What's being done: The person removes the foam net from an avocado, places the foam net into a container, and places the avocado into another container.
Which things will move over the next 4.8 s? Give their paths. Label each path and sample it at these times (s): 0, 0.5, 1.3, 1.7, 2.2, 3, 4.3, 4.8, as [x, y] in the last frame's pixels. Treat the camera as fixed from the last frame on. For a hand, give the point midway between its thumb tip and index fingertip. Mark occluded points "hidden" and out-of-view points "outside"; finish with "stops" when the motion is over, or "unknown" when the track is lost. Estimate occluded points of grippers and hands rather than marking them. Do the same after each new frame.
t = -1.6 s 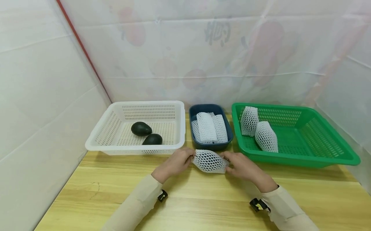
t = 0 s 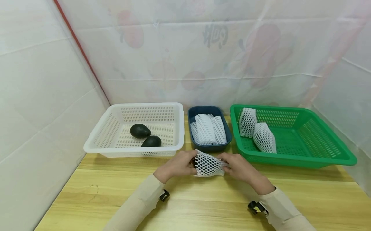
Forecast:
dark green avocado: [204, 164] [200, 163] [199, 164] stops
left hand: [200, 169] [197, 167] [196, 167] [194, 164] [198, 164] [198, 166] stops
right hand: [224, 165] [227, 166] [227, 166] [222, 165] [213, 165] [214, 163] [217, 162] [210, 165]

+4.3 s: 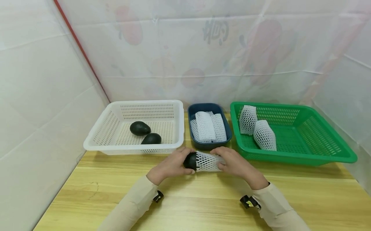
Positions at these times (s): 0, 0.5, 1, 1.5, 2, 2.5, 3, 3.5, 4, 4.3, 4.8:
dark green avocado: [195, 161] [196, 161] [192, 162] [193, 163] [191, 164] [185, 160] [181, 156] [176, 151] [172, 147] [169, 144] [166, 140]
white foam net sleeve: [209, 162] [206, 163] [213, 162] [215, 162] [219, 156] [221, 145] [219, 135] [211, 127] [208, 121] [212, 123] [212, 123]
left hand: [198, 164] [201, 164] [197, 165] [196, 166] [194, 167] [188, 164] [184, 159] [179, 154] [174, 149] [172, 147] [169, 143]
right hand: [217, 160] [210, 163] [217, 160] [219, 159] [223, 150] [225, 140] [223, 126] [218, 118] [218, 112] [219, 114] [216, 121]

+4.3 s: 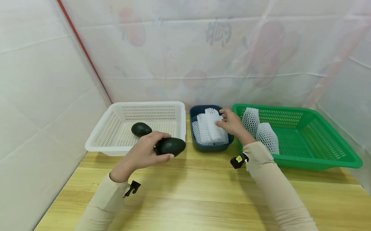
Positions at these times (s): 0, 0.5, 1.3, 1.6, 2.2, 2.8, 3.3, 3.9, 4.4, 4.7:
dark green avocado: [170, 146] [167, 142] [162, 134] [167, 141] stops
left hand: [174, 149] [170, 144] [165, 135] [165, 134] [180, 143] [196, 147] [207, 150] [214, 155] [218, 158] [221, 158]
right hand: [221, 116] [217, 123] [201, 136] [199, 140] [211, 139] [226, 137] [237, 135] [249, 132] [259, 130] [264, 129]

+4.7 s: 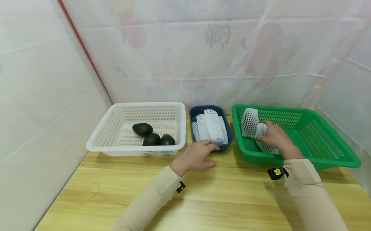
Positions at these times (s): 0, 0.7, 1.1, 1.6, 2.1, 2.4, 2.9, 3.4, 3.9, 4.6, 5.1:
dark green avocado: [264, 139] [265, 138] [265, 138] [264, 138] [263, 134] [260, 132] [256, 129] [250, 131] [241, 132] [226, 142] [217, 148]
white foam net sleeve: [264, 139] [266, 138] [266, 138] [264, 138] [262, 133] [258, 132] [251, 127] [245, 131] [233, 129] [221, 139] [213, 146]
left hand: [221, 158] [227, 162] [227, 165] [228, 167] [228, 164] [226, 163] [217, 162] [209, 163] [201, 164] [191, 167] [184, 166]
right hand: [263, 129] [271, 131] [272, 131] [271, 139] [269, 132] [265, 131] [263, 127] [256, 130] [246, 133] [230, 142] [222, 149]

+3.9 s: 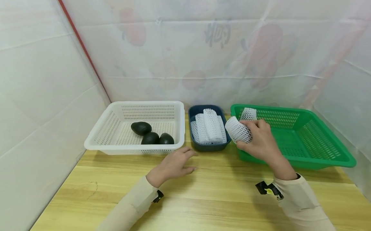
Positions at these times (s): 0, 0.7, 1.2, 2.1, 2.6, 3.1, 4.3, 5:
dark green avocado: [241, 133] [226, 142] [217, 148] [203, 158] [204, 156] [206, 157] [208, 159] [208, 161]
white foam net sleeve: [239, 132] [224, 141] [216, 147] [202, 156] [203, 155] [205, 156] [209, 159] [209, 161]
left hand: [199, 164] [190, 167] [183, 166] [173, 165] [171, 163] [178, 167] [193, 156] [195, 163]
right hand: [244, 133] [229, 142] [221, 149] [206, 159] [206, 158] [213, 160] [224, 161] [224, 164]

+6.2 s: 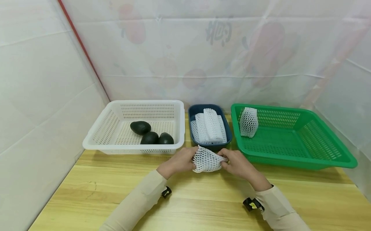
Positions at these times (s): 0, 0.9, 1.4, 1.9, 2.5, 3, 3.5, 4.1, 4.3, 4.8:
dark green avocado: [206, 160] [199, 161] [196, 162] [194, 162] [197, 162] [197, 163] [189, 164] [189, 166] [188, 164] [181, 156]
white foam net sleeve: [208, 160] [210, 162] [212, 164] [213, 164] [208, 164] [207, 164] [218, 162] [216, 155] [216, 152] [211, 137]
left hand: [199, 162] [197, 162] [196, 163] [195, 163] [200, 164] [199, 166] [192, 168] [192, 169] [192, 167] [185, 158]
right hand: [223, 162] [229, 164] [231, 165] [230, 164] [214, 163] [213, 164] [225, 161] [223, 156] [221, 147] [217, 133]

